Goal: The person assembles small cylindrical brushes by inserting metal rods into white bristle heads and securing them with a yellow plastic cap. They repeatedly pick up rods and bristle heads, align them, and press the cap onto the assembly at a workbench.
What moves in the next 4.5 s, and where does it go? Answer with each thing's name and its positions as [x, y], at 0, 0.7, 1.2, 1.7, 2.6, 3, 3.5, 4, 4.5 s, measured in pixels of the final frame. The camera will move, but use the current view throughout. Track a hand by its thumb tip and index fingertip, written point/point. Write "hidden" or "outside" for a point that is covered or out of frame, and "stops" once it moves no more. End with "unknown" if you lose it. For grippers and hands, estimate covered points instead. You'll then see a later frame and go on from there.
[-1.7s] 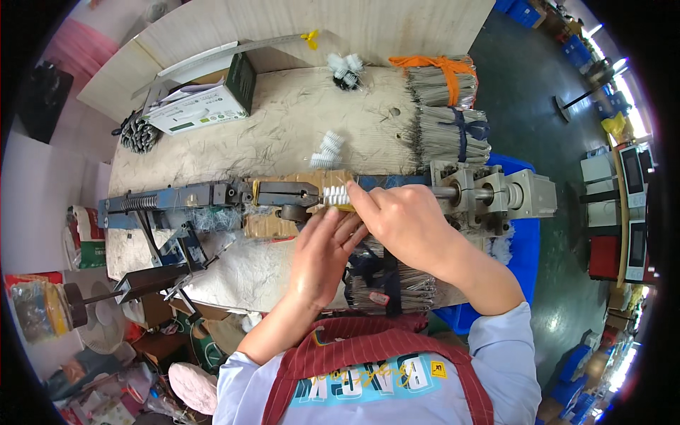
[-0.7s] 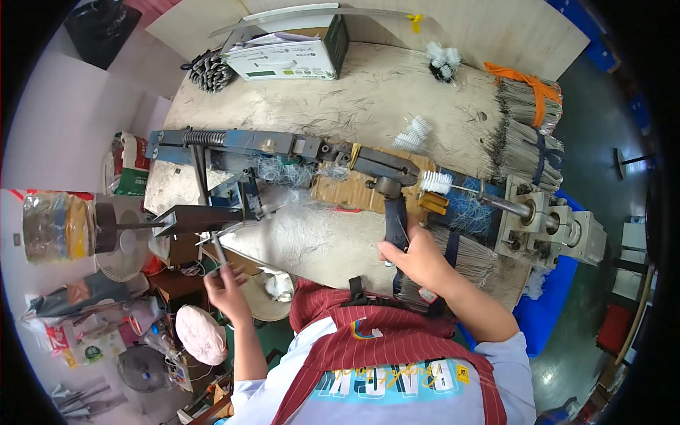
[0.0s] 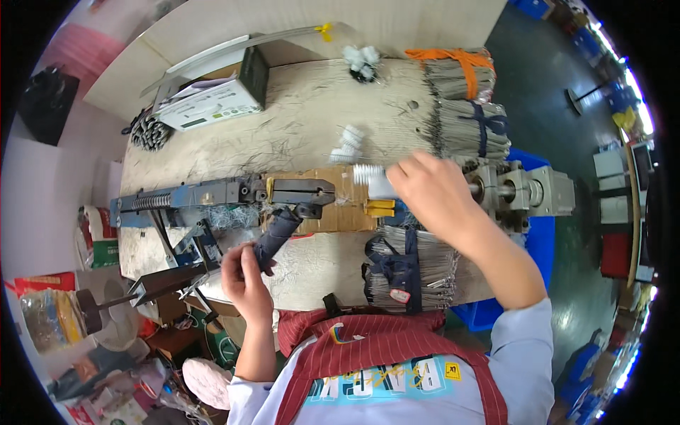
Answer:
cloth-wrapped clamp lever: [276, 234] [325, 234] [325, 234] [325, 235] [326, 235] [269, 238] [334, 230] [331, 239] [331, 239]
flat metal scraper plate: hidden [461, 245] [468, 267] [434, 170] [325, 191] [327, 222] [330, 260] [378, 196] [414, 238]
yellow plastic bristle holder: [380, 208] [380, 208] [380, 208] [380, 208] [380, 208] [380, 208] [380, 208] [379, 209] [392, 244]
white spiral brush: [369, 175] [344, 151] [344, 151] [344, 151] [344, 151] hidden hidden hidden hidden
thin metal wire rod: hidden hidden hidden [405, 170] hidden hidden [375, 189] stops
left hand: [248, 253]/[251, 246] [279, 262]/[283, 258] [337, 256]/[344, 252] [391, 179]/[390, 170] [334, 235]/[328, 230] [259, 250]/[258, 239] [362, 258]/[353, 251] [254, 268]/[260, 270] [250, 264]/[261, 273]
right hand: [408, 184]/[403, 174] [469, 255]/[478, 254] [469, 273]/[473, 265] [456, 175]/[458, 166] [346, 196]/[353, 191] [344, 194]/[348, 191] [352, 258]/[357, 246] [395, 204]/[392, 193] [403, 244]/[399, 227]

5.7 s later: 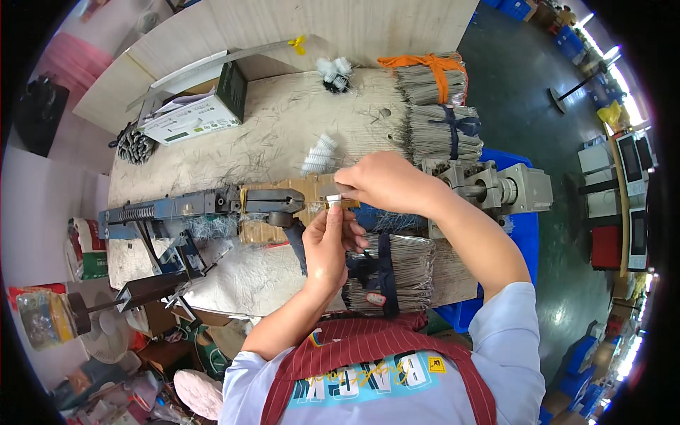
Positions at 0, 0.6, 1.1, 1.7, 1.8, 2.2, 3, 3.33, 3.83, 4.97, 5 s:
cloth-wrapped clamp lever: [296, 240] [296, 240] [296, 240] [296, 240] [296, 240] [296, 240] [326, 250] [293, 241] [261, 245] [295, 246] [295, 246]
flat metal scraper plate: [331, 187] [351, 171] [328, 202] [347, 215] [350, 218] [362, 226] [352, 227] [347, 228] hidden [458, 262] [459, 258]
yellow plastic bristle holder: [348, 203] [336, 201] [331, 204] [324, 209] [333, 210] [366, 216] stops
white bristle brush head: [334, 200] [333, 203] [326, 200] [324, 199] [328, 198] [335, 197] [335, 197] [330, 201] [323, 151] [338, 162] [338, 162]
left hand: [333, 205]/[352, 216] [297, 201]/[337, 195] [288, 209]/[329, 197] [295, 209]/[331, 201] [316, 214]/[341, 203] [339, 265]/[348, 250] [210, 325]/[214, 330] [330, 282]/[321, 262] [241, 256]/[248, 248] [384, 266]/[389, 256] [394, 268]/[399, 259]
right hand: [349, 193]/[355, 187] [361, 178]/[363, 160] [352, 209]/[356, 202] [363, 226]/[345, 196] [369, 223]/[350, 192] [387, 260]/[375, 235] [334, 278]/[348, 249] [363, 224]/[356, 214] [354, 156]/[351, 157] [466, 253]/[469, 238] [463, 248]/[469, 233]

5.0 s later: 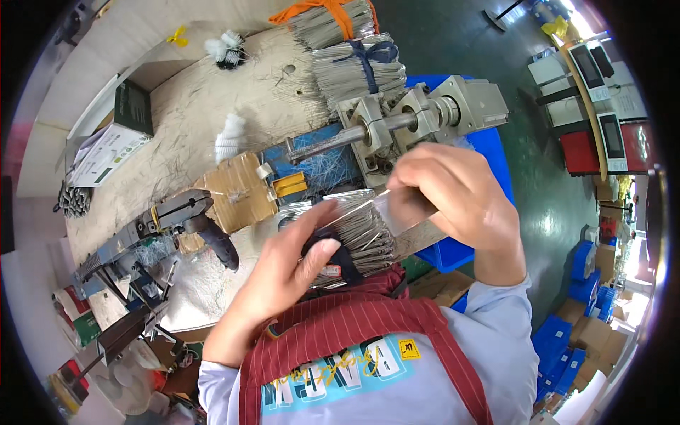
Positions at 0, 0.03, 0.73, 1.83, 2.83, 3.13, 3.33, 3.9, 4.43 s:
cloth-wrapped clamp lever: [219, 242] [219, 242] [219, 242] [185, 263] [219, 246] stops
flat metal scraper plate: [402, 210] [398, 208] [232, 213] [212, 185] [297, 172] [311, 189] [304, 193] [280, 206] [241, 164]
yellow plastic bristle holder: [289, 185] [289, 185] [289, 185] [289, 185] [299, 185] [295, 203] [322, 204] [290, 190] [263, 178]
white bristle brush head: hidden hidden hidden hidden [180, 278] [178, 275] [210, 269] [254, 175] [246, 182]
thin metal wire rod: [356, 209] [351, 207] [208, 202] hidden [219, 192] stops
left hand: [316, 237]/[320, 223] [328, 237]/[334, 223] [207, 209]/[204, 211] [179, 279]/[194, 264] [182, 281]/[194, 282] [178, 279]/[190, 277] [211, 274]/[227, 280] [253, 181]/[268, 182] [246, 188]/[270, 192]
right hand: [410, 197]/[406, 179] [403, 193]/[401, 173] [248, 196]/[246, 186] [229, 189]/[236, 183] [316, 175]/[308, 165] [308, 200]/[306, 185] [329, 203]/[322, 185] [294, 187]/[282, 175] [257, 171]/[259, 158]

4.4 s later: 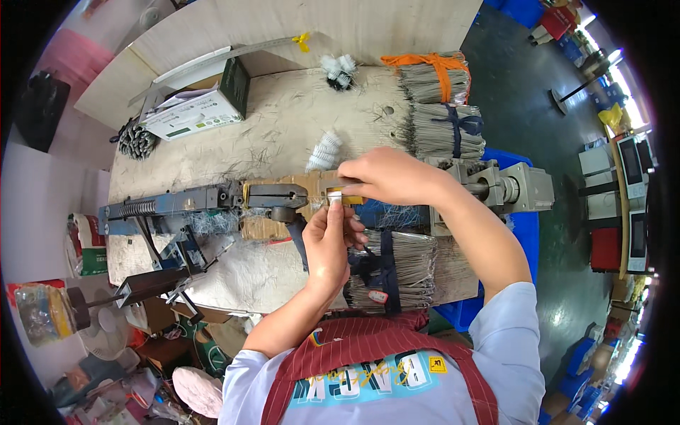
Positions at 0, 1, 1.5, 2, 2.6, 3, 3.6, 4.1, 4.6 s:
cloth-wrapped clamp lever: [297, 238] [297, 238] [297, 238] [297, 238] [297, 238] [318, 243] [303, 234] [266, 241] [303, 241]
flat metal scraper plate: [335, 181] [331, 197] [351, 191] [363, 218] [376, 246] [370, 251] [361, 261] [405, 258] [436, 256]
yellow plastic bristle holder: [352, 200] hidden hidden [331, 205] [353, 211] stops
white bristle brush head: [335, 198] [330, 193] [330, 197] [330, 195] [340, 195] [340, 195] [340, 195] [328, 153] [331, 155]
metal bristle dispenser lever: [188, 303] [188, 303] [188, 303] [188, 303] [188, 303] [170, 313] [185, 305] stops
left hand: [333, 202]/[351, 213] [293, 203]/[333, 194] [295, 204]/[334, 195] [312, 208]/[336, 198] [256, 280]/[279, 283] [175, 327]/[178, 329] [360, 290]/[349, 265] [242, 254]/[250, 249] [251, 267]/[257, 262]
right hand: [348, 191]/[352, 181] [354, 207]/[360, 200] [370, 207]/[368, 186] [368, 217]/[353, 187] [378, 257]/[373, 231] [327, 268]/[335, 247] [357, 256]/[351, 237] [362, 155]/[362, 155] [435, 263]/[439, 259]

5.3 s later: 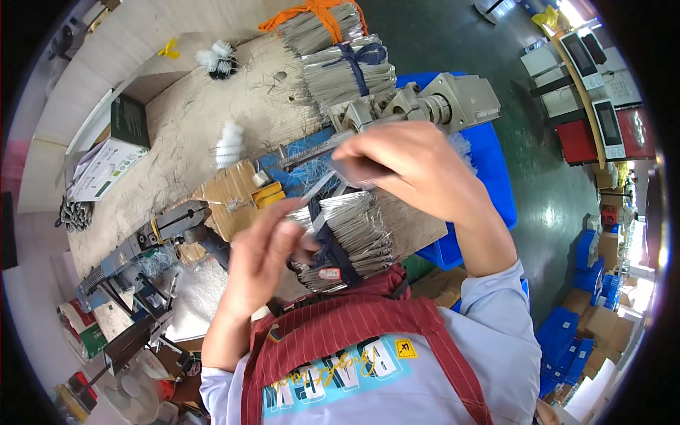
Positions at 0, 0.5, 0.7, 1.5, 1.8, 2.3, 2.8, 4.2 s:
cloth-wrapped clamp lever: [216, 246] [216, 246] [216, 246] [169, 278] [223, 257] [201, 267] stops
flat metal scraper plate: [357, 170] [248, 210] [224, 208] [208, 199] [209, 219] [264, 212] hidden [234, 175]
yellow plastic bristle holder: [268, 195] hidden hidden hidden hidden hidden [289, 211] [254, 187]
white bristle brush head: hidden hidden hidden hidden hidden hidden [179, 289] [237, 191]
thin metal wire rod: [319, 187] [225, 204] hidden hidden hidden [243, 184] stops
left hand: [288, 225]/[295, 209] [227, 216]/[222, 216] [180, 248]/[180, 243] [184, 278]/[188, 268] [283, 251]/[289, 262] [240, 282]/[232, 273] [182, 292]/[192, 289] [242, 198]/[265, 199]
right hand: [359, 172]/[349, 157] [272, 188]/[263, 181] [242, 199]/[242, 193] [227, 199]/[233, 195] [225, 212]/[227, 197] [271, 204]/[270, 191] [292, 205]/[291, 191] [251, 178]/[255, 168]

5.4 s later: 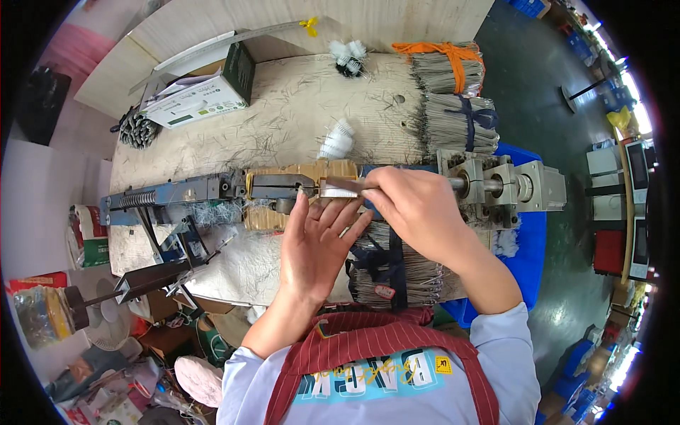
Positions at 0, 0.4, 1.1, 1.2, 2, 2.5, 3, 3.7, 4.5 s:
cloth-wrapped clamp lever: [306, 242] [306, 242] [306, 242] [306, 242] [326, 250] [268, 235] [297, 235] stops
flat metal scraper plate: [344, 186] [357, 206] [376, 237] [381, 255] [369, 271] [413, 252] [443, 238] [420, 174] [311, 182]
yellow plastic bristle holder: hidden [333, 196] [365, 201] [365, 201] [365, 201] [365, 201] [365, 201] [365, 201] hidden
white bristle brush head: [339, 191] [332, 187] [348, 187] [348, 187] [348, 187] [339, 143] [335, 147] hidden hidden
thin metal wire rod: hidden hidden hidden hidden hidden hidden hidden [395, 179] [309, 187]
left hand: [299, 192]/[342, 186] [298, 194]/[340, 187] [290, 270]/[310, 270] [214, 294]/[241, 300] [328, 289]/[317, 272] [247, 246]/[252, 240] [261, 258]/[265, 251] [369, 184]/[372, 172] [295, 228]/[285, 222]
right hand: [372, 198]/[372, 183] [372, 220]/[357, 185] [391, 252]/[382, 227] [381, 265]/[379, 246] [356, 279]/[348, 245] [372, 148]/[370, 146] [450, 251]/[459, 247] [445, 180]/[445, 174] [326, 192]/[339, 183]

